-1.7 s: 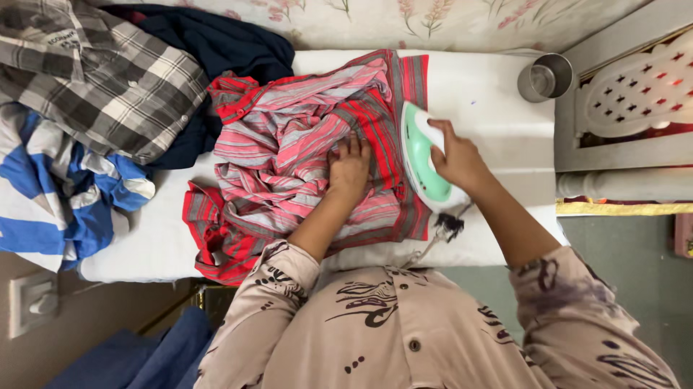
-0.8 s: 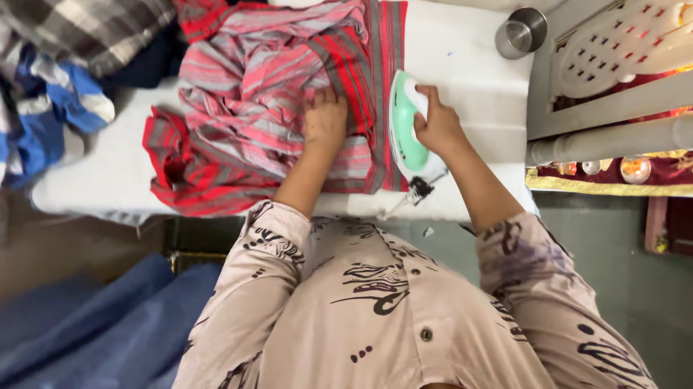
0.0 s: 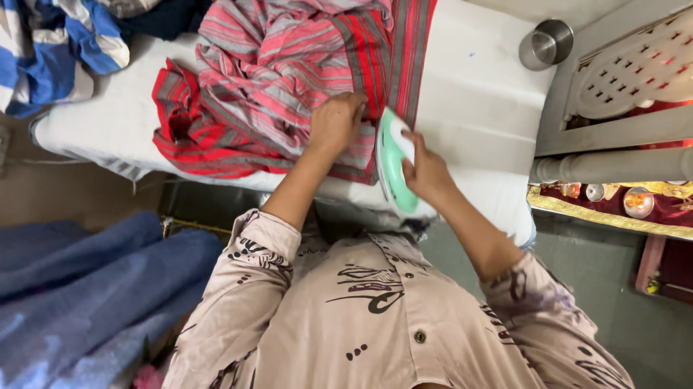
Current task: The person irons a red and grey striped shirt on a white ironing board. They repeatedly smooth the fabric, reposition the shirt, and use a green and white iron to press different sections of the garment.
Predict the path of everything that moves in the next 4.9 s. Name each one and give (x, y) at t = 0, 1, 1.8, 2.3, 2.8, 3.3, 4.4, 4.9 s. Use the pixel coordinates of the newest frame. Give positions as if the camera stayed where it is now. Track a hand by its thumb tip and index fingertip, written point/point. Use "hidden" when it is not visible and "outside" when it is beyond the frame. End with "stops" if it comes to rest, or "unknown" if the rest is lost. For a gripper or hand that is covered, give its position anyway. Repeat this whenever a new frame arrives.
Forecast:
red and grey striped shirt: (295, 84) (307, 83) (287, 87) (278, 81) (269, 41) (299, 8) (319, 43) outside
green and white iron: (402, 168) (424, 130) (482, 108) (477, 103) stops
left hand: (361, 107)/(363, 100) (385, 113)/(377, 108) (376, 111)/(386, 103) (377, 72)/(366, 42) outside unknown
right hand: (407, 155)/(411, 127) (435, 141)/(443, 113) (486, 106)/(508, 66) (365, 106)/(383, 69) (396, 51)/(384, 41) (399, 7)/outside outside (393, 37)/(387, 12)

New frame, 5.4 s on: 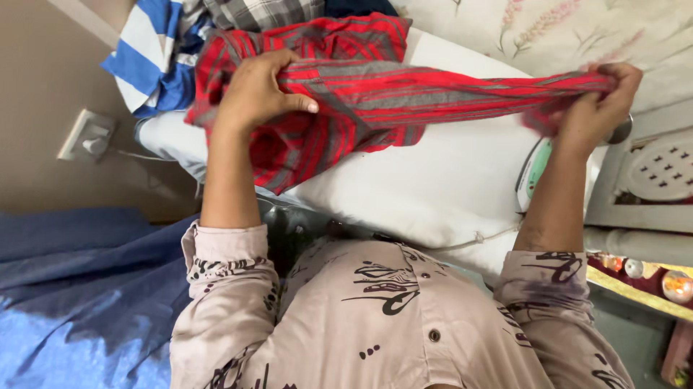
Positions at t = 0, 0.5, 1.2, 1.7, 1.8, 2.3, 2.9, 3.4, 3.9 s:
red and grey striped shirt: (330, 97) (338, 75) (317, 109) (323, 99) (324, 101) (313, 90) (318, 86) (317, 93) (313, 99)
right hand: (596, 92)/(601, 70) (595, 63)/(591, 38) (520, 138)/(514, 123) (493, 118)/(526, 92) (525, 107)/(539, 85) (581, 103)/(577, 100) (485, 132)/(497, 123) (456, 119)/(471, 101) (479, 127)/(475, 98)

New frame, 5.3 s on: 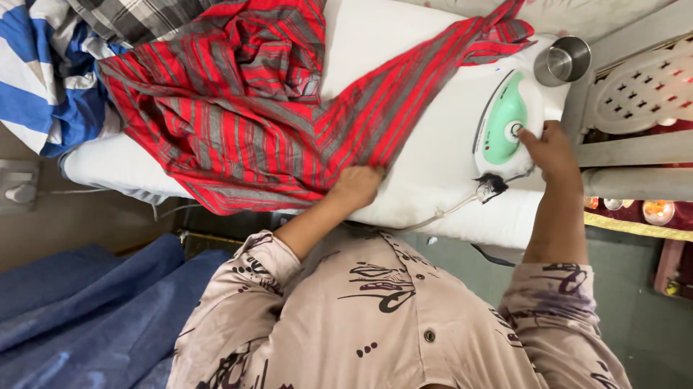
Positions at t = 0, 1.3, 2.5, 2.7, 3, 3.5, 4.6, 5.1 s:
red and grey striped shirt: (271, 119) (261, 106) (275, 107) (272, 104) (273, 106) (275, 113) (267, 111) (262, 110)
green and white iron: (509, 124) (358, 118) (358, 145) (360, 154) (356, 157) (356, 201) (403, 55) (475, 129)
left hand: (375, 180)/(375, 173) (303, 89)/(295, 83) (326, 170)/(314, 167) (312, 158)/(303, 154) (306, 156)/(301, 152) (303, 147)/(297, 142) (368, 140)/(350, 106) (396, 163)/(392, 132)
right hand: (518, 130)/(532, 127) (395, 136)/(393, 91) (386, 136)/(379, 94) (385, 142)/(377, 102) (379, 144)/(373, 104) (390, 193)/(365, 162) (430, 69)/(432, 23) (493, 145)/(505, 108)

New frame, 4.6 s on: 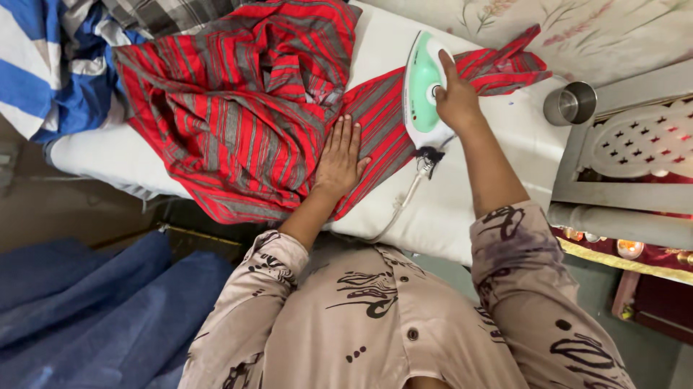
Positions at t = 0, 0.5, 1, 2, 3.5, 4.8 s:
red and grey striped shirt: (271, 119) (267, 117) (253, 117) (252, 114) (256, 118) (247, 124)
green and white iron: (429, 91) (480, 163) (500, 164) (425, 154) (465, 129) (496, 207)
left hand: (370, 157)/(355, 122) (395, 181)/(394, 151) (344, 201)/(345, 194) (332, 157)/(322, 144) (397, 161)/(391, 120) (383, 122)/(381, 108)
right hand: (437, 95)/(443, 52) (491, 174)/(505, 140) (505, 172)/(531, 142) (433, 166)/(436, 125) (467, 142)/(480, 105) (404, 170)/(413, 129)

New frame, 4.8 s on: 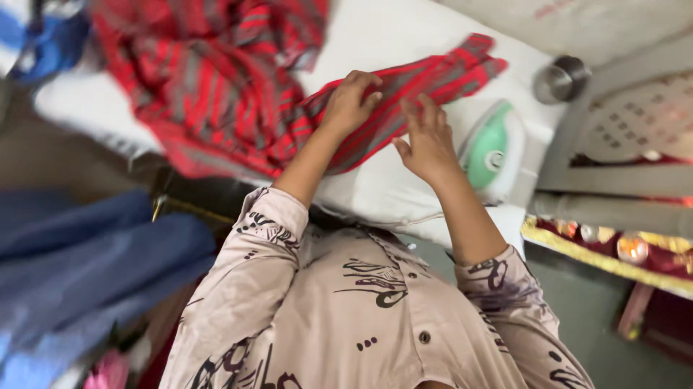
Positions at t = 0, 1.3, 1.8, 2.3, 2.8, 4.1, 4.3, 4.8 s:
red and grey striped shirt: (244, 86) (234, 107) (234, 107) (234, 107) (221, 79) (223, 73) (223, 66) (221, 64)
green and white iron: (493, 151) (493, 151) (493, 151) (493, 151) (475, 147) (417, 96) (420, 88) (425, 90)
left hand: (378, 94)/(378, 79) (34, 84)/(13, 108) (155, 42)/(146, 28) (400, 102)/(398, 72) (389, 114)/(382, 94) (327, 129)/(313, 121) (327, 128)/(314, 119) (324, 128)/(311, 114)
right hand: (397, 143)/(407, 101) (251, 137)/(236, 105) (283, 129)/(272, 104) (515, 171)/(543, 156) (480, 158)/(485, 145) (427, 104)/(449, 67) (430, 95)/(452, 57) (436, 101)/(454, 64)

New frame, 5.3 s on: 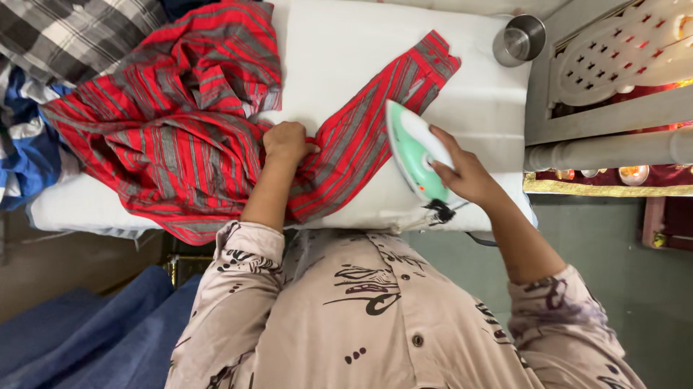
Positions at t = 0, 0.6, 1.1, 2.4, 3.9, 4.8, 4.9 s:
red and grey striped shirt: (208, 130) (203, 134) (202, 128) (225, 121) (229, 137) (237, 130) (236, 130)
green and white iron: (420, 155) (374, 156) (376, 149) (470, 150) (389, 123) (353, 157) (356, 170)
left hand: (318, 152)/(300, 142) (298, 135)/(293, 132) (296, 134)/(287, 133) (455, 23)/outside (305, 114)/(294, 102) (285, 96)/(281, 90) (283, 95)/(278, 87)
right hand: (434, 166)/(433, 129) (390, 164)/(377, 124) (389, 156)/(384, 118) (475, 156)/(496, 120) (397, 124)/(399, 82) (372, 162)/(362, 123) (376, 175)/(366, 138)

